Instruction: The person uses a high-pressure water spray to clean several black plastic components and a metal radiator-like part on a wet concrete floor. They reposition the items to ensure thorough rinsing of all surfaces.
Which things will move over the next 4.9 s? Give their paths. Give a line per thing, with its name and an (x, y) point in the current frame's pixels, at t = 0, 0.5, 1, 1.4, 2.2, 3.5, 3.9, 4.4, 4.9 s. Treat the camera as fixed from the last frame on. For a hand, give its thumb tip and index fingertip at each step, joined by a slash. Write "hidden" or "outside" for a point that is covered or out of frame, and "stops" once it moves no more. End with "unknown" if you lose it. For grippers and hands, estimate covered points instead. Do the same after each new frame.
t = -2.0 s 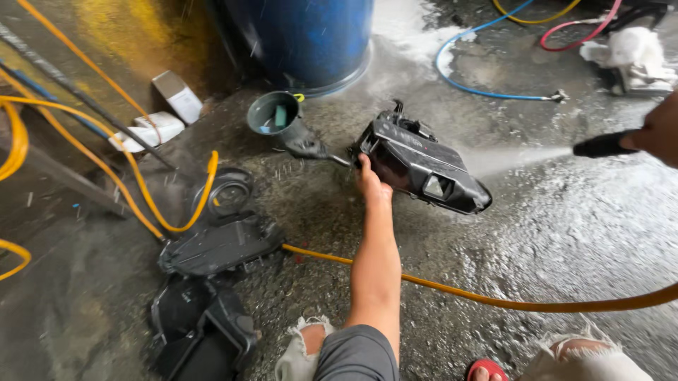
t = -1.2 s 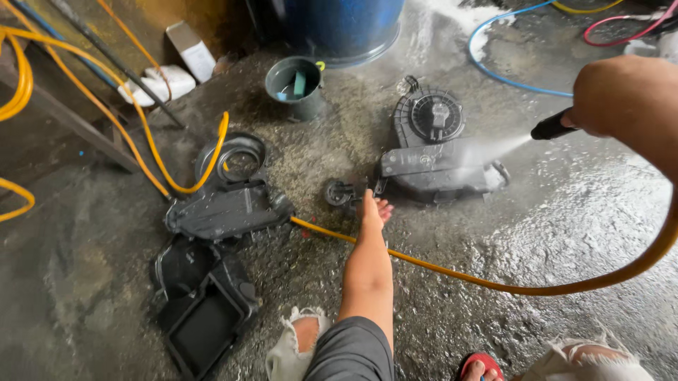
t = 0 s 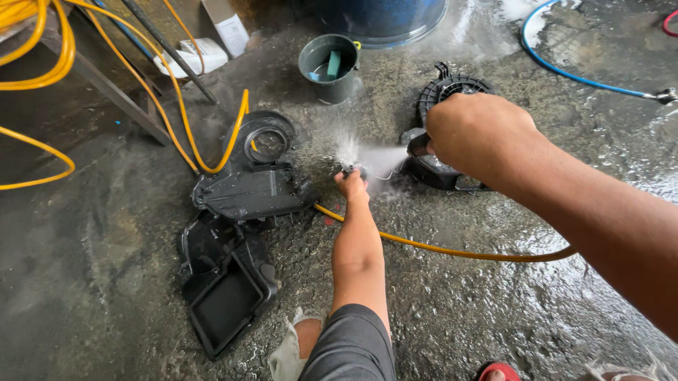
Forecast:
black spray nozzle on yellow hose: (422, 145) (408, 139) (406, 142) (405, 143) (422, 144) (445, 165) (485, 179) (641, 205) (660, 213)
black plastic blower housing with white fan wheel: (450, 164) (450, 164) (450, 164) (450, 164) (450, 164) (450, 164) (450, 164) (487, 136) (476, 144)
left hand: (356, 168)/(342, 169) (360, 169)/(346, 168) (358, 167)/(342, 160) (359, 165)/(343, 156) (363, 163)/(348, 155) (363, 162)/(352, 163) (359, 154)/(348, 150) (469, 197)/(466, 179) (475, 212)/(490, 200)
right hand: (429, 153)/(448, 145) (419, 146)/(431, 136) (413, 153)/(430, 139) (413, 153)/(428, 143) (431, 147)/(445, 145) (457, 178)/(467, 180) (502, 184)/(506, 189) (668, 213)/outside outside

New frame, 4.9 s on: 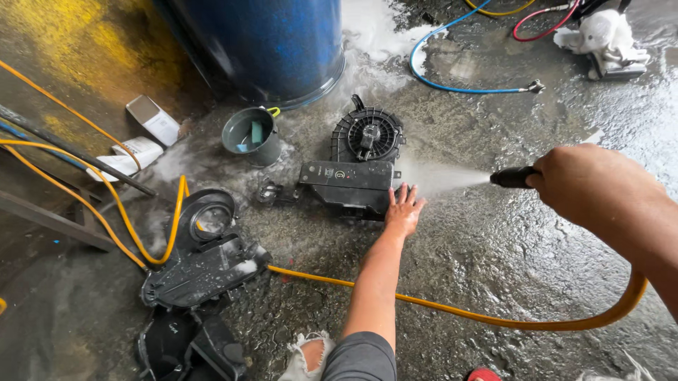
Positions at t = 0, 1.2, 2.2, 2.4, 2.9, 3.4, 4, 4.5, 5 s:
black spray nozzle on yellow hose: (516, 178) (611, 176) outside outside outside outside outside (535, 180) (493, 191)
black plastic blower housing with white fan wheel: (356, 171) (402, 181) (403, 178) (402, 181) (400, 177) (401, 178) (399, 174) (379, 170) (350, 170)
left hand: (414, 215)/(424, 199) (359, 150)/(338, 145) (328, 139)/(305, 143) (328, 142)/(306, 146) (332, 131)/(314, 128) (333, 136)/(314, 120) (334, 132)/(314, 116) (319, 153)/(313, 116) (297, 153)/(292, 116)
right hand: (534, 182)/(552, 196) (629, 182)/(641, 191) outside outside outside outside outside (567, 189)/(555, 176) (532, 219)/(520, 188)

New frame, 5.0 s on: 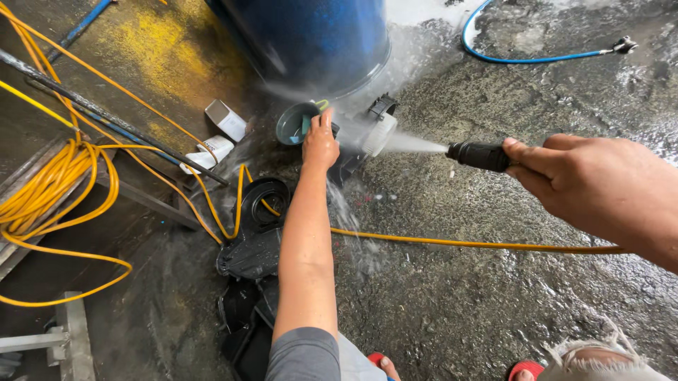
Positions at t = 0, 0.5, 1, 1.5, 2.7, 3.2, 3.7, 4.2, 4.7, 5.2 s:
black spray nozzle on yellow hose: (480, 156) (443, 165) (422, 183) (428, 177) (445, 145) (490, 149) (496, 156) (446, 141) (403, 138) (410, 151)
black plastic blower housing with white fan wheel: (352, 143) (351, 137) (351, 138) (352, 137) (346, 141) (340, 155) (315, 151) (313, 152) (316, 160) (310, 161)
left hand: (334, 142)/(329, 110) (332, 152)/(332, 114) (329, 153)/(332, 112) (328, 150)/(330, 110) (325, 147)/(322, 115) (341, 147)/(321, 121) (356, 158)/(333, 131) (359, 151)/(336, 137) (363, 158)/(344, 149) (366, 155)/(342, 148)
right hand: (514, 179)/(510, 153) (463, 178)/(461, 162) (439, 195)/(430, 177) (445, 190)/(438, 174) (459, 151)/(458, 148) (507, 156)/(504, 154) (513, 166)/(509, 157) (461, 146)/(454, 140) (419, 143)/(411, 144) (424, 161)/(418, 161)

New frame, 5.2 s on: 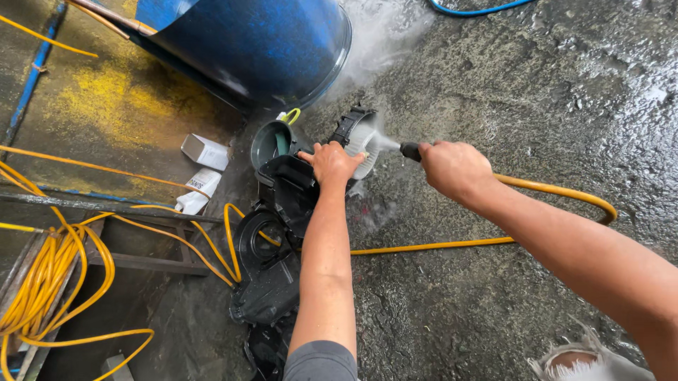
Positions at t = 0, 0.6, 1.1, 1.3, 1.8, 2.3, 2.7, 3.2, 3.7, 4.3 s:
black spray nozzle on yellow hose: (413, 151) (397, 173) (390, 171) (392, 178) (389, 195) (418, 132) (392, 148) (420, 132) (414, 151) (402, 176)
right hand: (433, 161)/(426, 159) (417, 183)/(411, 179) (405, 182)/(405, 175) (410, 185)/(405, 180) (410, 203)/(399, 197) (429, 139)/(427, 131) (407, 155)/(405, 147) (429, 140)/(433, 136) (425, 160)/(427, 156) (418, 182)/(415, 178)

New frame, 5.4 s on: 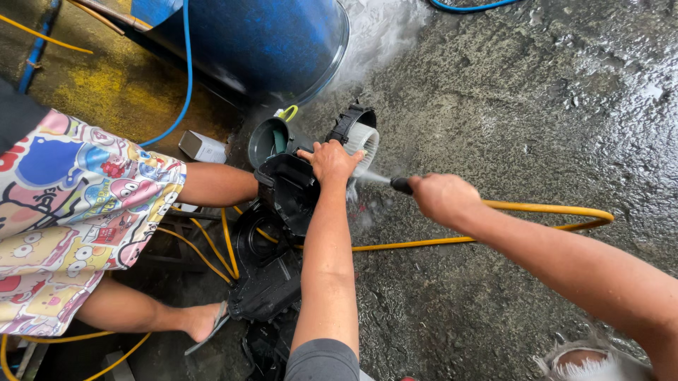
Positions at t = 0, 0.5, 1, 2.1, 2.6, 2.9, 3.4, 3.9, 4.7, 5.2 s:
black spray nozzle on yellow hose: (404, 185) (417, 143) (400, 180) hidden (516, 234) (571, 165) (623, 214) outside outside (665, 308)
black plastic blower housing with white fan wheel: (303, 179) (307, 179) (313, 175) (367, 214) (366, 233) (373, 223) (381, 194) (404, 164) (445, 138) (423, 167)
left hand: (364, 154)/(337, 154) (365, 154)/(337, 152) (367, 152)/(339, 147) (427, 205)/(406, 195) (402, 240)/(390, 220) (375, 280)/(370, 247) (427, 225)/(436, 201) (420, 217)/(430, 187) (457, 174)/(448, 145) (405, 170)/(395, 144)
right hand: (419, 193)/(418, 191) (429, 155)/(429, 146) (415, 187)/(411, 175) unknown

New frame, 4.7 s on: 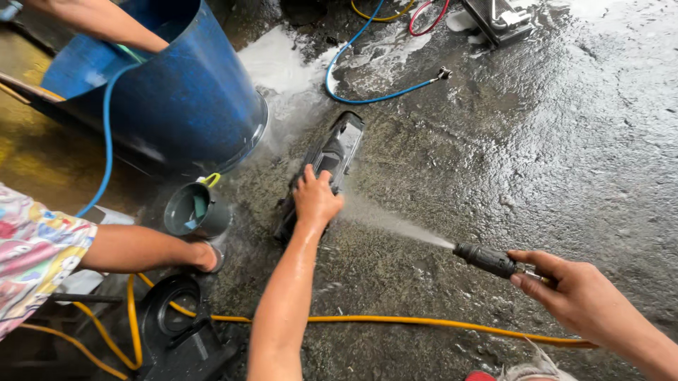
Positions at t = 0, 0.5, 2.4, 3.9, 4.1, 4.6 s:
black spray nozzle on yellow hose: (488, 260) (455, 251) (555, 160) outside outside outside
black plastic blower housing with white fan wheel: (323, 171) (308, 190) hidden hidden hidden hidden
left hand: (336, 197)/(326, 177) (294, 192)/(285, 175) (117, 354)/(112, 351) (354, 189)/(346, 189) (412, 125)/(408, 122) (501, 32)/(498, 40)
right hand: (516, 282)/(515, 262) (486, 273)/(480, 248) (548, 168)/(559, 159) outside outside outside

